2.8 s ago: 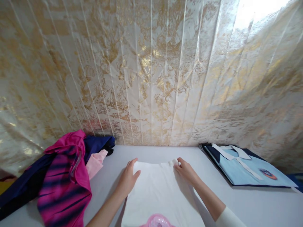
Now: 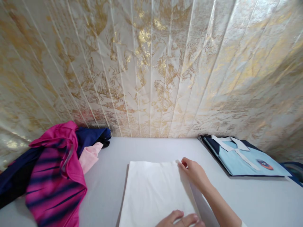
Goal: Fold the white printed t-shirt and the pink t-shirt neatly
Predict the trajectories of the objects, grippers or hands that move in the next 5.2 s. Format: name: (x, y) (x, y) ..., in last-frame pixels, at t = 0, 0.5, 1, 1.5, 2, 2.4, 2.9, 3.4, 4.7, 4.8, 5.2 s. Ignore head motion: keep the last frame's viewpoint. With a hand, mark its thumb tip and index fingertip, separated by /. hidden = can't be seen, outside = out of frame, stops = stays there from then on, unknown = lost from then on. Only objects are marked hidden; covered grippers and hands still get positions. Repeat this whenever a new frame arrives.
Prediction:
white t-shirt with pink cartoon print: (158, 194) (155, 194) (157, 198) (158, 198) (157, 190) (157, 186) (158, 185) (158, 185) (157, 185) stops
right hand: (181, 163)/(183, 169) (174, 181)/(169, 167) (163, 192)/(166, 173) (166, 200)/(169, 177) (163, 182)/(166, 166) (168, 169)/(170, 157) (160, 189)/(161, 170) (167, 185)/(163, 170) (163, 166)/(159, 155) (179, 160)/(176, 154) (175, 151)/(177, 155)

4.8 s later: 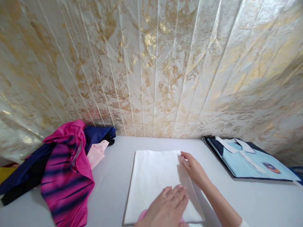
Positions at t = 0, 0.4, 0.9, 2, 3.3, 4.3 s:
left hand: (190, 225)/(188, 195) (192, 207)/(196, 199) (193, 205)/(196, 197) (192, 204)/(195, 197) (153, 197)/(155, 177) (155, 168)/(154, 156)
right hand: (182, 160)/(179, 153) (178, 151)/(180, 154) (179, 149)/(178, 150) (179, 151)/(176, 149) (160, 197)/(161, 175) (163, 168)/(167, 155)

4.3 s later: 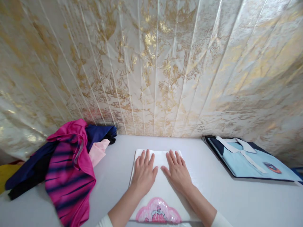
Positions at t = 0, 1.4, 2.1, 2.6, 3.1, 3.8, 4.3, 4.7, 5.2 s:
white t-shirt with pink cartoon print: (160, 183) (161, 185) (157, 187) (163, 190) (164, 185) (163, 183) (160, 180) stops
left hand: (155, 166)/(154, 155) (116, 209)/(130, 198) (125, 183)/(125, 170) (132, 171)/(131, 163) (135, 161)/(137, 159) (143, 161)/(148, 155) (187, 198)/(187, 185) (195, 205)/(191, 187) (196, 209)/(191, 189)
right hand: (162, 166)/(167, 154) (138, 177)/(142, 166) (152, 157)/(144, 152) (194, 172)/(190, 161) (186, 166)/(182, 161) (183, 154)/(179, 151) (173, 150)/(168, 152) (171, 152)/(168, 153) (167, 151)/(171, 155)

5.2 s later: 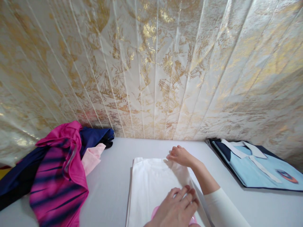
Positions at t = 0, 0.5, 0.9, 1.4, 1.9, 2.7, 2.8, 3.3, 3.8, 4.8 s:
white t-shirt with pink cartoon print: (161, 191) (161, 191) (162, 193) (162, 194) (162, 194) (163, 198) (163, 198) (163, 199) (163, 199) (163, 207)
left hand: outside/(197, 202) outside/(198, 202) outside/(200, 202) outside/(201, 204) outside/(204, 210) (193, 196)/(187, 173) (194, 197)/(187, 173) (194, 197)/(189, 175) (194, 200)/(189, 176) (125, 215)/(126, 219)
right hand: (168, 156)/(173, 161) (174, 152)/(174, 156) (187, 164)/(183, 160) (184, 164)/(184, 163) (187, 162)/(183, 161) (191, 176)/(191, 180) (190, 175)/(190, 178) (192, 189)/(194, 180) (200, 198)/(195, 187) (154, 190)/(142, 186)

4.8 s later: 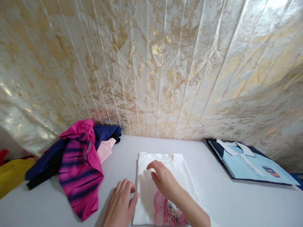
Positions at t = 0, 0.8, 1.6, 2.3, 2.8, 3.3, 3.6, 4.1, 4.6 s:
right hand: (157, 174)/(148, 171) (159, 180)/(151, 170) (142, 191)/(145, 169) (139, 199)/(142, 174) (140, 199)/(140, 176) (154, 183)/(150, 166) (141, 156)/(140, 155) (140, 153)/(141, 156) (141, 152)/(141, 155)

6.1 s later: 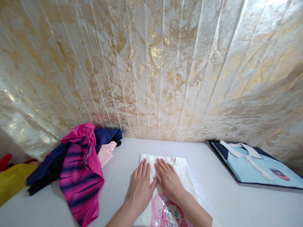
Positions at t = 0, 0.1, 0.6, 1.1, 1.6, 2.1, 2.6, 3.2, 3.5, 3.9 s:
left hand: (152, 177)/(150, 163) (153, 177)/(150, 163) (155, 175)/(155, 162) (167, 181)/(169, 167) (189, 163)/(189, 165) (187, 160)/(188, 162) (188, 162)/(187, 164) (184, 157)/(187, 156) (158, 176)/(167, 167) (159, 211)/(162, 187)
right hand: (158, 173)/(154, 163) (158, 177)/(156, 164) (162, 189)/(161, 171) (195, 164)/(192, 164) (197, 176)/(197, 181) (199, 199)/(203, 206) (209, 222)/outside (192, 202)/(183, 180) (183, 197)/(177, 178) (167, 201)/(171, 180)

